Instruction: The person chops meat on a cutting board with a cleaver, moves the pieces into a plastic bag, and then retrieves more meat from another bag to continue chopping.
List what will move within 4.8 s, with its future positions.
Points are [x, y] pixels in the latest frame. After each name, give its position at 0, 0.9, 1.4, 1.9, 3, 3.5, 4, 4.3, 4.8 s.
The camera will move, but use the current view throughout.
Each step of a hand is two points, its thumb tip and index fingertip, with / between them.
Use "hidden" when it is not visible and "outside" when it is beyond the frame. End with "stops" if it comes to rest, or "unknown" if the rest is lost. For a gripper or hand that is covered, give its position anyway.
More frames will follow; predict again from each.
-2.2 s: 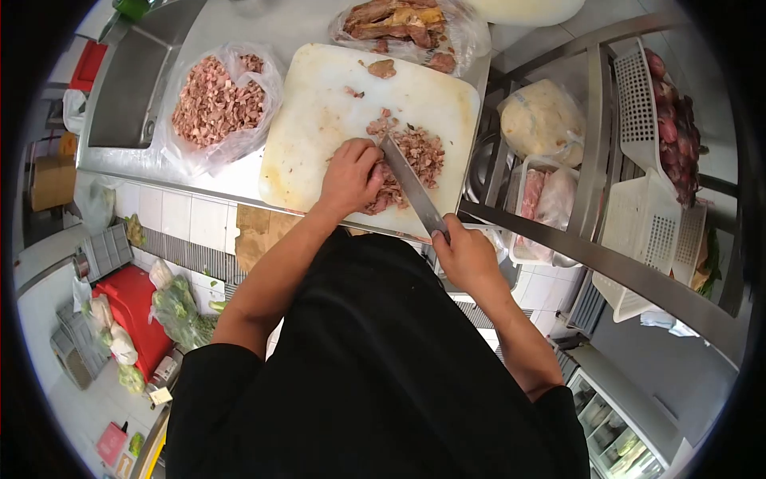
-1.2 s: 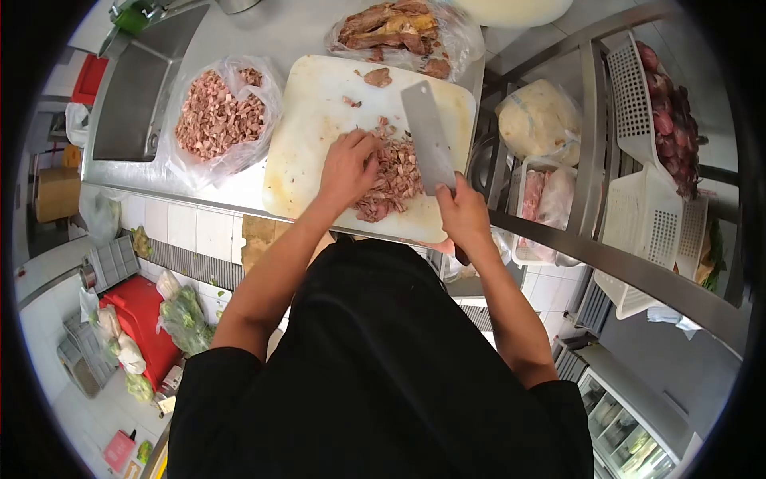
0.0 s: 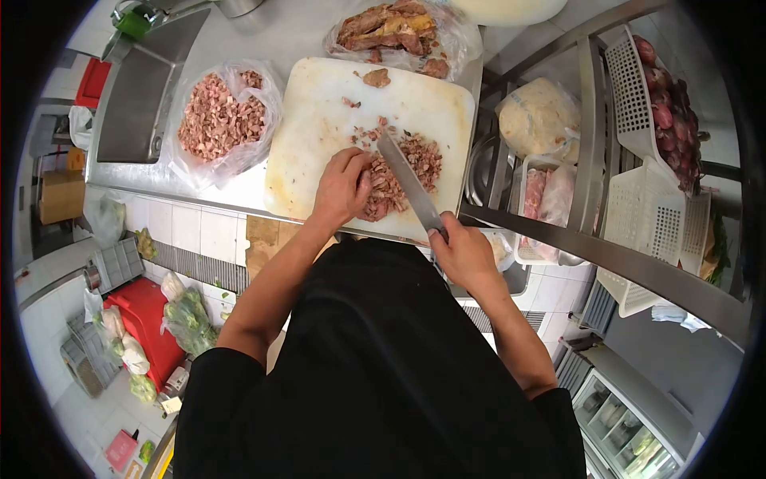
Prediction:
steel cleaver with dark handle: [410, 183] [375, 164] [371, 160] [359, 146] [393, 190] [371, 168] [376, 155] [393, 174] [358, 174]
left hand: [367, 171]/[367, 157] [369, 174]/[368, 164] [367, 175]/[366, 166] [367, 177]/[364, 165] [362, 186]/[357, 160] [351, 179]/[350, 166] [344, 177]/[339, 155] [368, 199]/[358, 171] [358, 189]/[354, 174]
right hand: [434, 228]/[443, 226] [400, 202]/[408, 198] [401, 199]/[408, 196] [390, 183]/[400, 184] [424, 229]/[434, 228] [401, 200]/[407, 199] [400, 196]/[412, 189] [420, 215]/[429, 210] [387, 209]/[395, 206]

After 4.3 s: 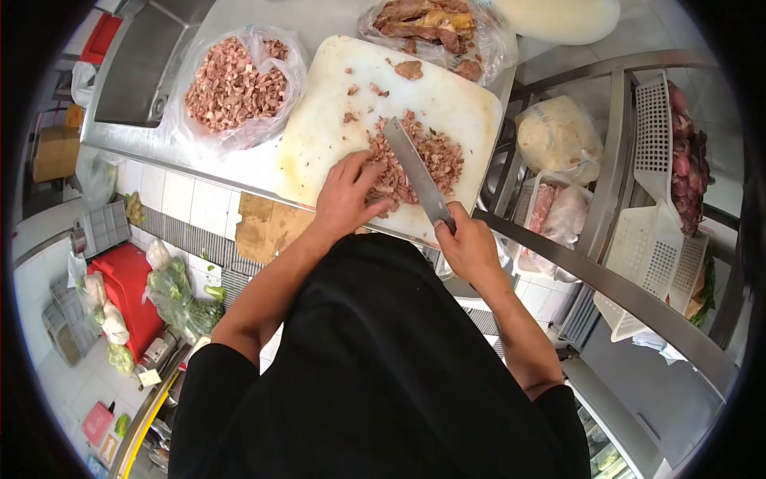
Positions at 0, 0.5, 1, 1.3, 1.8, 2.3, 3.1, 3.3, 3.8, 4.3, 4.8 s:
steel cleaver with dark handle: [418, 174] [379, 167] [407, 195] [375, 164] [360, 157] [355, 153] [382, 201] [346, 159] [346, 153] [387, 191] [360, 184]
left hand: [386, 194]/[381, 165] [377, 182]/[375, 167] [362, 172]/[363, 156] [367, 176]/[366, 165] [360, 180]/[360, 169] [359, 182]/[358, 166] [350, 189]/[348, 176] [350, 188]/[348, 176] [344, 195]/[341, 175] [351, 199]/[346, 180] [354, 191]/[350, 181]
right hand: [441, 220]/[448, 215] [405, 208]/[413, 205] [435, 235]/[445, 233] [401, 202]/[411, 199] [390, 195]/[398, 192] [389, 189]/[400, 186] [413, 233]/[422, 231] [375, 195]/[386, 189] [378, 190]/[387, 185] [418, 230]/[428, 227] [388, 214]/[396, 207]

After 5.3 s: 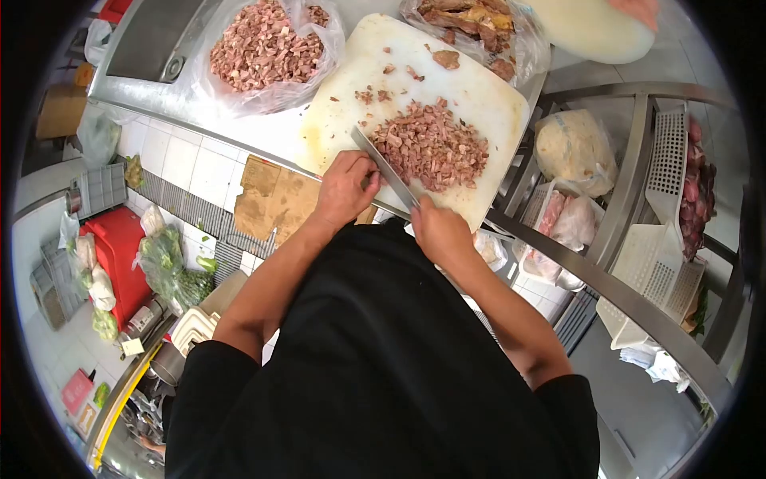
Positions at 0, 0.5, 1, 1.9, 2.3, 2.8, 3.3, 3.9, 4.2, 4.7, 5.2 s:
steel cleaver with dark handle: [387, 171] [461, 152] [461, 192] [474, 198] [458, 191] [444, 183] [403, 163] [420, 182] [414, 179] [457, 144] [500, 158]
pile of chopped meat: [431, 147] [430, 149] [423, 144] [424, 149] [426, 145] [437, 148] [439, 147] [438, 147] [437, 145] [418, 147] [448, 153]
left hand: [376, 174]/[374, 164] [386, 138]/[387, 124] [412, 65]/[413, 62] [412, 123]/[415, 114] [385, 154]/[396, 133] [384, 154]/[390, 138] [387, 156]/[390, 147] [377, 153]/[378, 138] [373, 151]/[375, 141] [378, 107]/[366, 81] [447, 169]/[450, 141]
right hand: [417, 209]/[423, 207] [470, 198]/[476, 197] [474, 237]/[477, 240] [480, 242]/[481, 238] [469, 237]/[473, 238] [458, 233]/[465, 230] [425, 205]/[432, 201] [445, 226]/[454, 226] [442, 221]/[450, 222] [472, 198]/[478, 194] [500, 197]/[505, 194]

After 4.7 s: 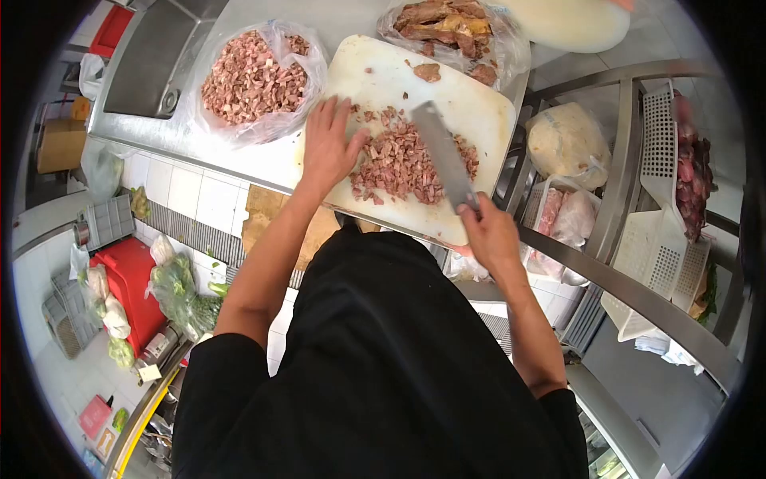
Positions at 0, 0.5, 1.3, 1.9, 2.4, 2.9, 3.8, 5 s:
steel cleaver with dark handle: [444, 156] [489, 164] [502, 164] [486, 167] [456, 165] [445, 132] [278, 41] [471, 127]
pile of chopped meat: [407, 163] [436, 166] [444, 162] [422, 160] [439, 164] [429, 138] [256, 81] hidden
left hand: [365, 129]/[351, 104] [436, 182]/[438, 153] [430, 162]/[431, 135] [404, 161]/[381, 115] [468, 150]/[459, 120] [458, 104]/[446, 83] [255, 44]/[239, 33] [387, 94]/[388, 71]
right hand: [463, 207]/[470, 202] [492, 203]/[498, 199] [505, 205]/[506, 203] [493, 209]/[497, 200] [443, 194]/[442, 198] [433, 159]/[435, 160] [286, 53]/[303, 64] [478, 173]/[486, 160]

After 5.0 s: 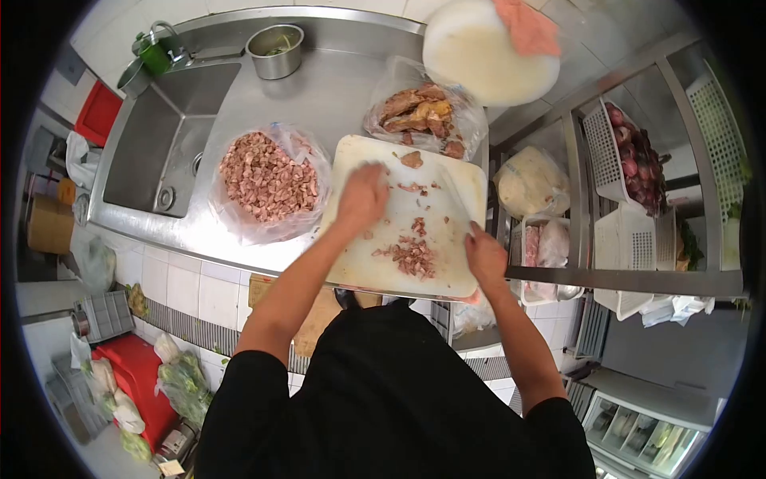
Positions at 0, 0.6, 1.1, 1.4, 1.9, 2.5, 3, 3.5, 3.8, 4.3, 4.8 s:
steel cleaver with dark handle: [455, 199] [477, 267] [427, 258] [402, 239] [341, 203] [471, 232] [490, 237] [475, 262] [477, 264] [480, 253] [478, 253]
small heap of meat scraps: [412, 254] [415, 255] [406, 246] [392, 228] hidden hidden hidden hidden hidden hidden hidden
long strip of cooked meat: [408, 101] [408, 101] [408, 101] [408, 101] [408, 101] [408, 101] [408, 101] [426, 95] [407, 96] [412, 89] [448, 76]
left hand: [387, 186]/[383, 165] [406, 244]/[407, 233] [433, 250]/[414, 218] [405, 226]/[397, 207] [207, 130]/[232, 135] [213, 242]/[208, 239] [260, 184]/[259, 166] [424, 99]/[424, 92] [398, 99]/[391, 94] [406, 88]/[394, 78] [427, 79]/[436, 53]
right hand: [469, 234]/[472, 222] [480, 295]/[476, 300] [425, 282]/[423, 287] [399, 269]/[396, 275] [359, 243]/[356, 237] [472, 274]/[472, 269] [487, 283]/[490, 277] [483, 303]/[488, 294] [490, 304]/[492, 296] [495, 290]/[499, 284] [490, 293]/[496, 282]

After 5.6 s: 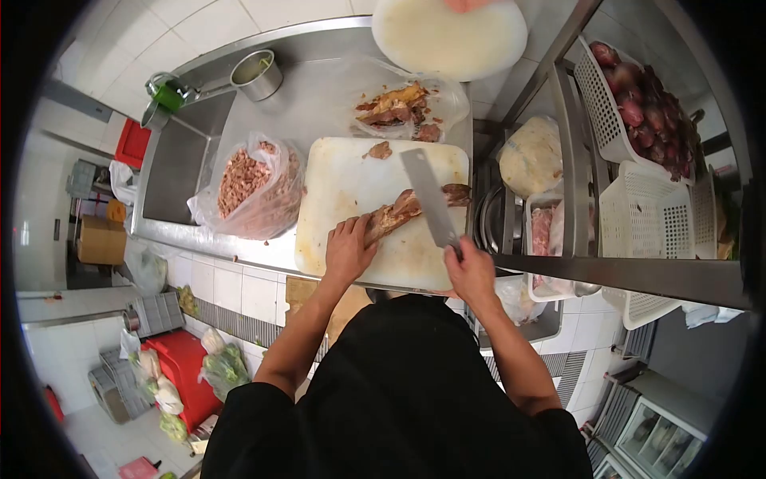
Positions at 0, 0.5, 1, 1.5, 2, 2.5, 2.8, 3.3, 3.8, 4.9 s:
steel cleaver with dark handle: [430, 199] [377, 197] [410, 237] [498, 258] [497, 250] [462, 247] [457, 249] [439, 241] [471, 219] [440, 243]
long strip of cooked meat: [410, 206] [414, 205] [430, 197] [430, 197] [441, 195] [394, 229] [387, 230] [387, 230] [397, 219] [389, 237]
shorter piece of cooked meat: hidden hidden [340, 176] [332, 140] [339, 134] stops
left hand: [374, 241]/[367, 212] [374, 243]/[366, 217] [341, 186]/[334, 172] [362, 126]/[353, 111] [434, 205]/[435, 178] [382, 240]/[395, 218] [403, 244]/[411, 222] [403, 244]/[413, 224] [389, 225]/[402, 208] [402, 253]/[407, 238]
right hand: [447, 245]/[456, 245] [404, 222]/[410, 217] [440, 269]/[446, 268] [496, 300]/[502, 303] [496, 291]/[501, 296] [474, 289]/[483, 289] [472, 291]/[480, 288] [455, 280]/[463, 275] [482, 257]/[490, 253] [464, 281]/[471, 275]

